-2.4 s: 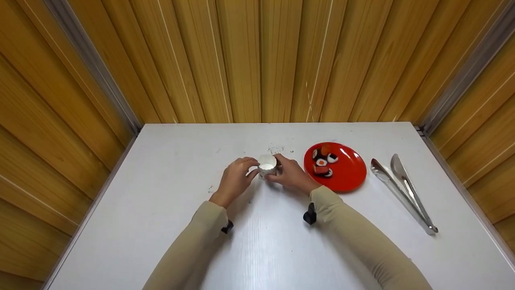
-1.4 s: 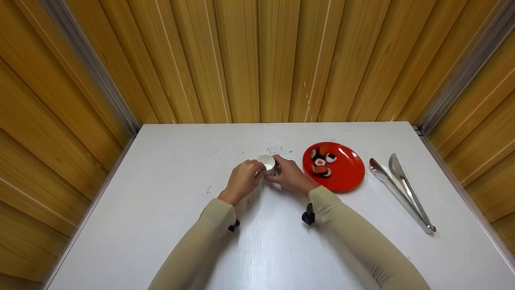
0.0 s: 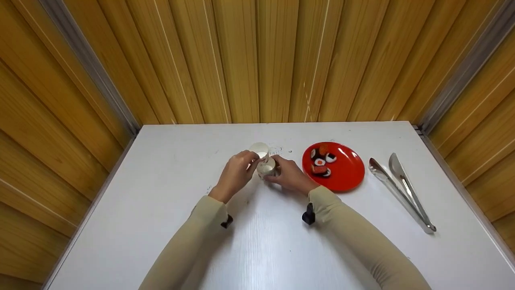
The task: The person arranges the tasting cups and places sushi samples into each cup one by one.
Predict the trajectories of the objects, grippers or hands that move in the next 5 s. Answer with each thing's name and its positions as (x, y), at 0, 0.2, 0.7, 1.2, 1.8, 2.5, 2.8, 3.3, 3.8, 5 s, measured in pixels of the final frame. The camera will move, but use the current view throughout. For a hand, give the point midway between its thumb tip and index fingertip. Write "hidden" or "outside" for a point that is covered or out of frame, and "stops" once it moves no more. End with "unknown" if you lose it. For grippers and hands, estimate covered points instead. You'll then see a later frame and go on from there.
white patterned paper cup: (259, 152) (251, 151) (229, 152) (211, 153) (198, 159) (191, 163) stops
left hand: (263, 164) (255, 162) (234, 161) (218, 163) (204, 168) (195, 173) (195, 173) (195, 173) (202, 162) (239, 164)

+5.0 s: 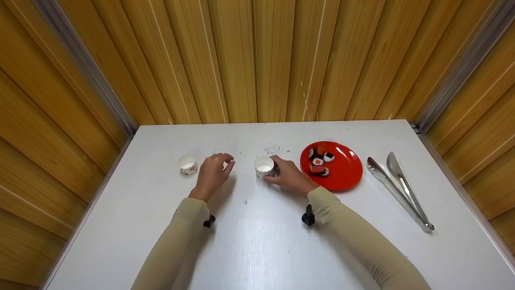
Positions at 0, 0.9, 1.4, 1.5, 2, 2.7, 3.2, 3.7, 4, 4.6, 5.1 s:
white patterned paper cup: hidden (265, 165) (264, 164) (265, 165) (265, 164) (265, 164) (265, 164) (261, 156) (252, 151) (234, 154) (226, 159)
left hand: (237, 164) (263, 171) (267, 175) (267, 176) (266, 176) (266, 175) (267, 174) (264, 166) (255, 162) (238, 164) (229, 167)

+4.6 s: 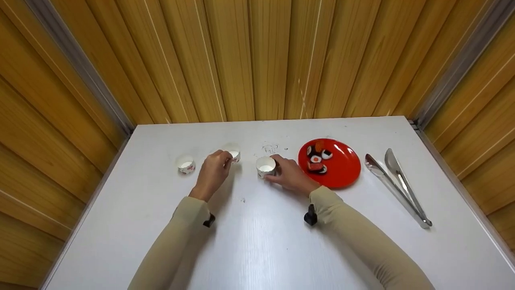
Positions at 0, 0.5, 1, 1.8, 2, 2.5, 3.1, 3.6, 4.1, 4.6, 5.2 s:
white patterned paper cup: (232, 153) (224, 157) (222, 161) stops
left hand: (236, 163) (227, 166) (225, 169) (225, 169) (225, 170) (225, 170) (235, 163) (255, 166) (269, 173) (273, 177) (272, 178)

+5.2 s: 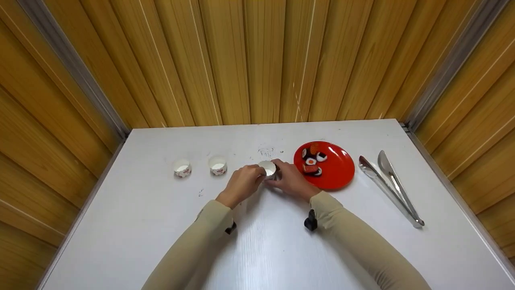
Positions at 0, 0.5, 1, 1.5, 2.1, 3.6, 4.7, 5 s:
white patterned paper cup: (267, 169) (267, 169) (267, 168) (264, 162) (255, 153) (252, 161) stops
left hand: (268, 180) (268, 180) (268, 179) (267, 171) (258, 164) stops

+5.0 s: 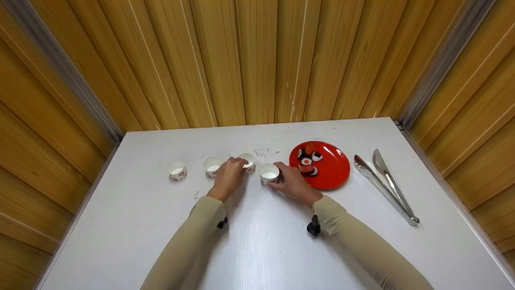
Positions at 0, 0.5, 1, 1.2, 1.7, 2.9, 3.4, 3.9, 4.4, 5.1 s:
white patterned paper cup: hidden hidden (270, 171) (271, 172) (271, 172) (271, 172) (271, 171) (268, 167) (263, 163) (230, 167)
left hand: (251, 168) (261, 167) (269, 175) (271, 178) (270, 183) (271, 183) (270, 182) (270, 178) (265, 174) (246, 175)

